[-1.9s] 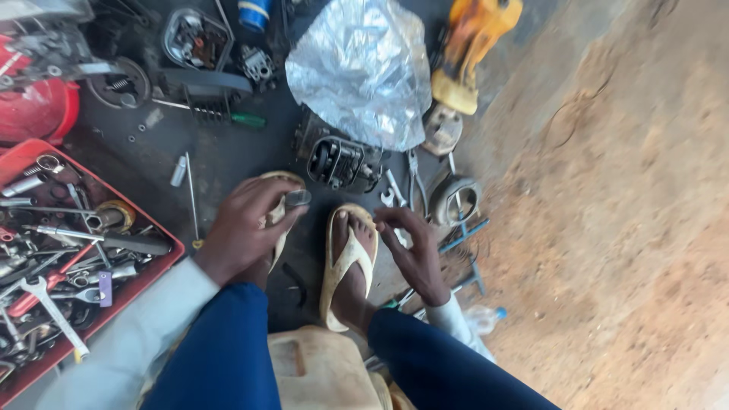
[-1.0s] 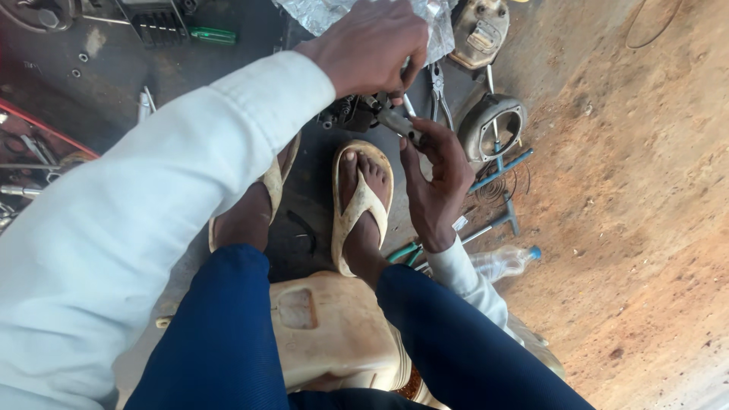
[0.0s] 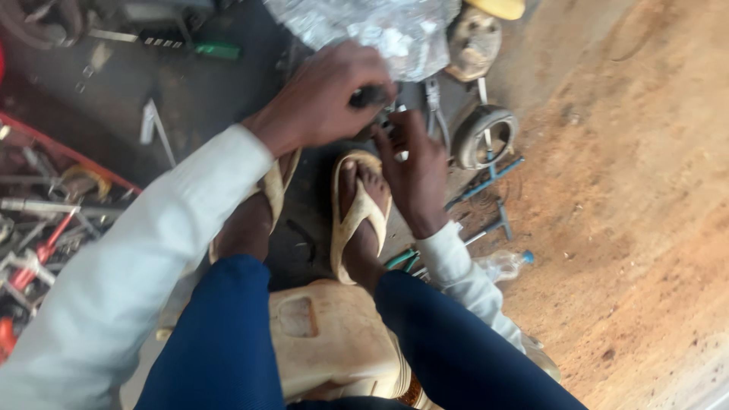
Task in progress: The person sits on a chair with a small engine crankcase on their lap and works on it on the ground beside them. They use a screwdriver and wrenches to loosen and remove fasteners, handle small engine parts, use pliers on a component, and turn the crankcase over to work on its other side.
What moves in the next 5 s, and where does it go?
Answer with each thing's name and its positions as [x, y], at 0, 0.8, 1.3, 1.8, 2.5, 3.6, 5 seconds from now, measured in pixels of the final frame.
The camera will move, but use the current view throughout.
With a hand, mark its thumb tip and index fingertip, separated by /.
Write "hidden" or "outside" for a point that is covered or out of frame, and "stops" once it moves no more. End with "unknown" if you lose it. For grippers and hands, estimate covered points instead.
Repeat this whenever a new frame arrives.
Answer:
small engine crankcase: [396, 124] [405, 109] [391, 110] [387, 106] [392, 109] [382, 100] [375, 102]
grey tubular spark plug socket: [387, 125] [409, 126] [422, 126] [419, 121] [421, 119] [428, 130] [430, 121]
T-wrench with broken yellow handle: [165, 142] [165, 142] [165, 142] [165, 142] [165, 142] [165, 142] [217, 187]
left hand: [376, 108]/[383, 95] [379, 128]/[399, 91] [388, 145]/[403, 77] [393, 143]/[408, 78] [373, 132]/[405, 74] [418, 138]/[431, 118] [221, 164]/[208, 183]
right hand: [379, 138]/[392, 125] [391, 137]/[405, 117] [427, 145]/[439, 138] [419, 135]/[432, 130] [417, 129]/[434, 120] [443, 130]/[460, 116] [445, 175]/[449, 158]

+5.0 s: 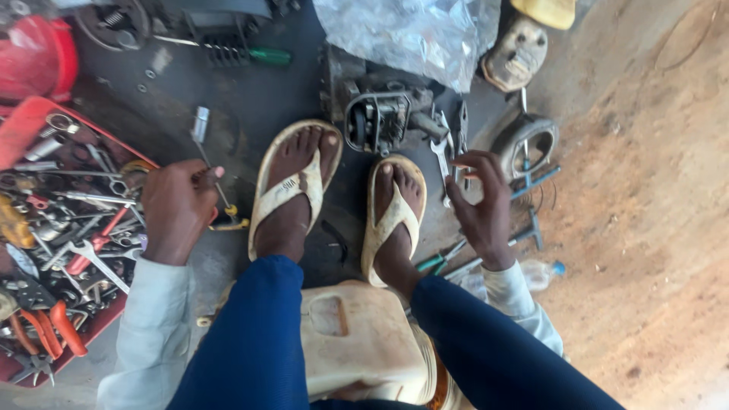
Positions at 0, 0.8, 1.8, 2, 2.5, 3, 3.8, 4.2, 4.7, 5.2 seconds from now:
small engine crankcase: [370, 105] [370, 105] [370, 105] [370, 105] [371, 96] [359, 92] [367, 85] [365, 95] [364, 92] [367, 82]
grey tubular spark plug socket: [427, 125] [427, 125] [427, 125] [427, 125] [440, 123] [429, 117] [437, 120] [435, 119] [439, 123] [447, 110]
T-wrench with broken yellow handle: [219, 188] [193, 136] [415, 187] [412, 184] [395, 169] [392, 168] [394, 170] [401, 174] [415, 176] [433, 165]
left hand: [222, 166]/[209, 184] [205, 144]/[213, 150] [418, 159]/[419, 174] [416, 154]/[420, 168] [426, 141]/[430, 112] [420, 129]/[417, 106] [427, 134]/[423, 114] [433, 134]/[426, 113] [433, 136]/[435, 113] [424, 115]/[444, 85]
right hand: [451, 181]/[455, 163] [383, 235]/[383, 203] [426, 217]/[422, 214] [424, 217]/[416, 213] [402, 196]/[401, 198] [399, 198]/[393, 194] [398, 204]/[393, 192] [395, 192]/[390, 183] [413, 203]/[407, 187] [434, 185]/[430, 170]

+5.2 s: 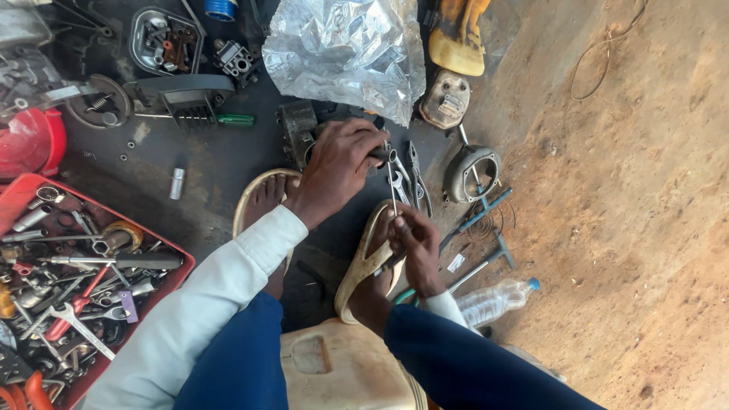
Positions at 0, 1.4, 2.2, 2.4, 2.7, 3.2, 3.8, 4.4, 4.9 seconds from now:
small engine crankcase: [319, 139] [330, 153] [343, 206] [340, 213] [341, 214] [350, 213] [344, 223] stops
grey tubular spark plug socket: [384, 155] hidden [366, 191] stops
T-wrench with broken yellow handle: [393, 203] [366, 151] [340, 187] [336, 194] [346, 191] [337, 182] [326, 192] [341, 188] [357, 189]
left hand: [374, 161]/[386, 134] [357, 178]/[350, 138] [360, 208]/[332, 169] [355, 209]/[324, 183] [361, 208]/[335, 181] [356, 200]/[334, 180] [289, 201]/[293, 163] [316, 198]/[301, 196] [330, 214]/[330, 212]
right hand: [396, 220]/[392, 207] [376, 180]/[385, 170] [369, 202]/[377, 189] [366, 203]/[380, 184] [370, 197]/[381, 182] [365, 191]/[378, 176] [365, 176]/[370, 179] [397, 122]/[383, 146] [384, 109]/[385, 150]

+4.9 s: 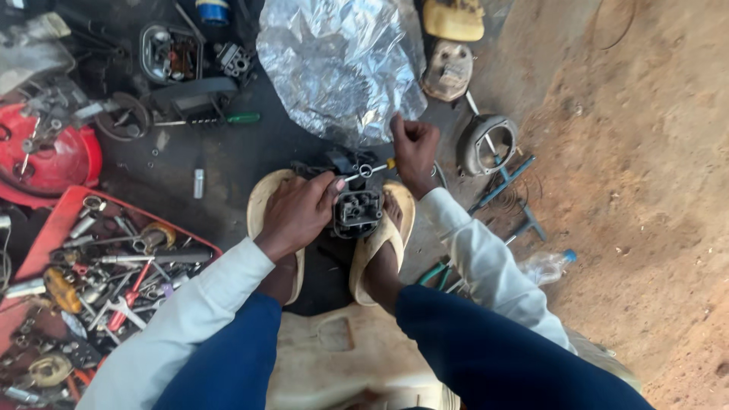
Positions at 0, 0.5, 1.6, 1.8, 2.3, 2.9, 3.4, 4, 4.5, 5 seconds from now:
grey tubular spark plug socket: [364, 171] [364, 171] [369, 189] [370, 182] [365, 181] [366, 180] [358, 182] [361, 182] stops
T-wrench with broken yellow handle: [370, 171] [360, 166] [437, 141] [449, 137] [416, 151] [400, 146] stops
crumpled silver foil bag: [339, 66] [339, 66] [339, 66] [339, 66] [339, 66] [339, 66] [339, 66] [431, 45] [625, 274] [567, 292]
left hand: [346, 198]/[347, 196] [369, 212]/[349, 226] [359, 193]/[378, 183] [376, 192]/[371, 173] [368, 199]/[373, 169] [371, 204]/[385, 169] [367, 202]/[380, 178] [356, 192]/[374, 175] [375, 197]/[389, 170] [369, 199]/[387, 173]
right hand: [386, 87]/[393, 129] [298, 92]/[341, 110] unknown

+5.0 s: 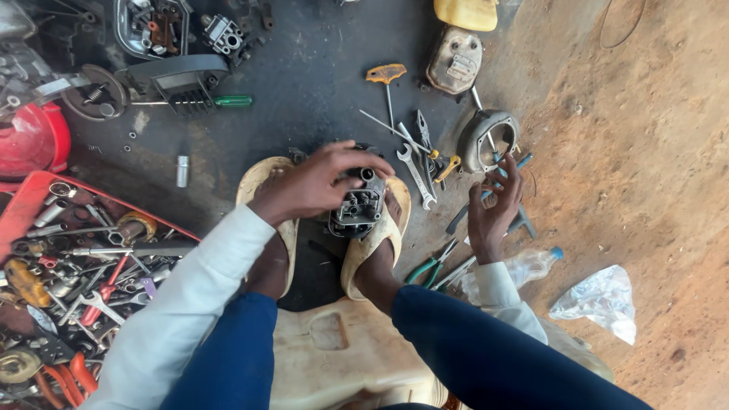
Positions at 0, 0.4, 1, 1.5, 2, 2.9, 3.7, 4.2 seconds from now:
grey tubular spark plug socket: [366, 174] [368, 169] [369, 167] [370, 173] [371, 169] [366, 172] [372, 175] [379, 164]
left hand: [368, 192]/[390, 165] [374, 188]/[387, 158] [382, 192]/[390, 154] [388, 195]/[389, 151] [382, 197]/[389, 157] [372, 186]/[376, 135] [367, 183]/[372, 134] [361, 190]/[368, 158]
right hand: [475, 188]/[504, 157] [458, 190]/[482, 159] [435, 189]/[451, 157] [419, 195]/[421, 169] [400, 177]/[399, 154] [373, 187]/[367, 154] [376, 182]/[364, 162] [386, 175]/[379, 161]

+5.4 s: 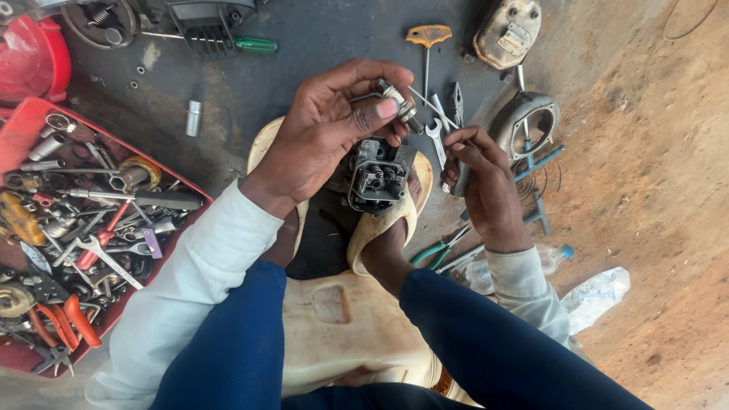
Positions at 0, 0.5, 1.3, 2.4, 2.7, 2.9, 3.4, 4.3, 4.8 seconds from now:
grey tubular spark plug socket: [461, 179] [472, 182] [470, 145] [442, 158] [459, 147] [452, 138] [450, 143] [439, 148] [421, 155]
spark plug: [400, 106] [425, 150] [393, 154] [348, 164] [321, 169] [309, 169] hidden hidden [347, 184]
green-handled screwdriver: [237, 43] [237, 43] [237, 43] [237, 43] [237, 43] [237, 43] [237, 43] [292, 148] [487, 219]
left hand: [390, 112]/[409, 82] [412, 163]/[428, 140] [394, 162]/[415, 139] [363, 169]/[357, 166] [340, 171]/[334, 170] [333, 164]/[323, 159] [166, 34]/[146, 3] [227, 194]/[249, 137] [351, 206]/[381, 176]
right hand: [458, 145]/[450, 141] [440, 188]/[449, 172] [458, 138]/[457, 114] [434, 156]/[432, 139] [459, 140]/[466, 120] [445, 131]/[451, 110] [452, 150]/[459, 131] [403, 179]/[412, 134] [466, 229]/[475, 197]

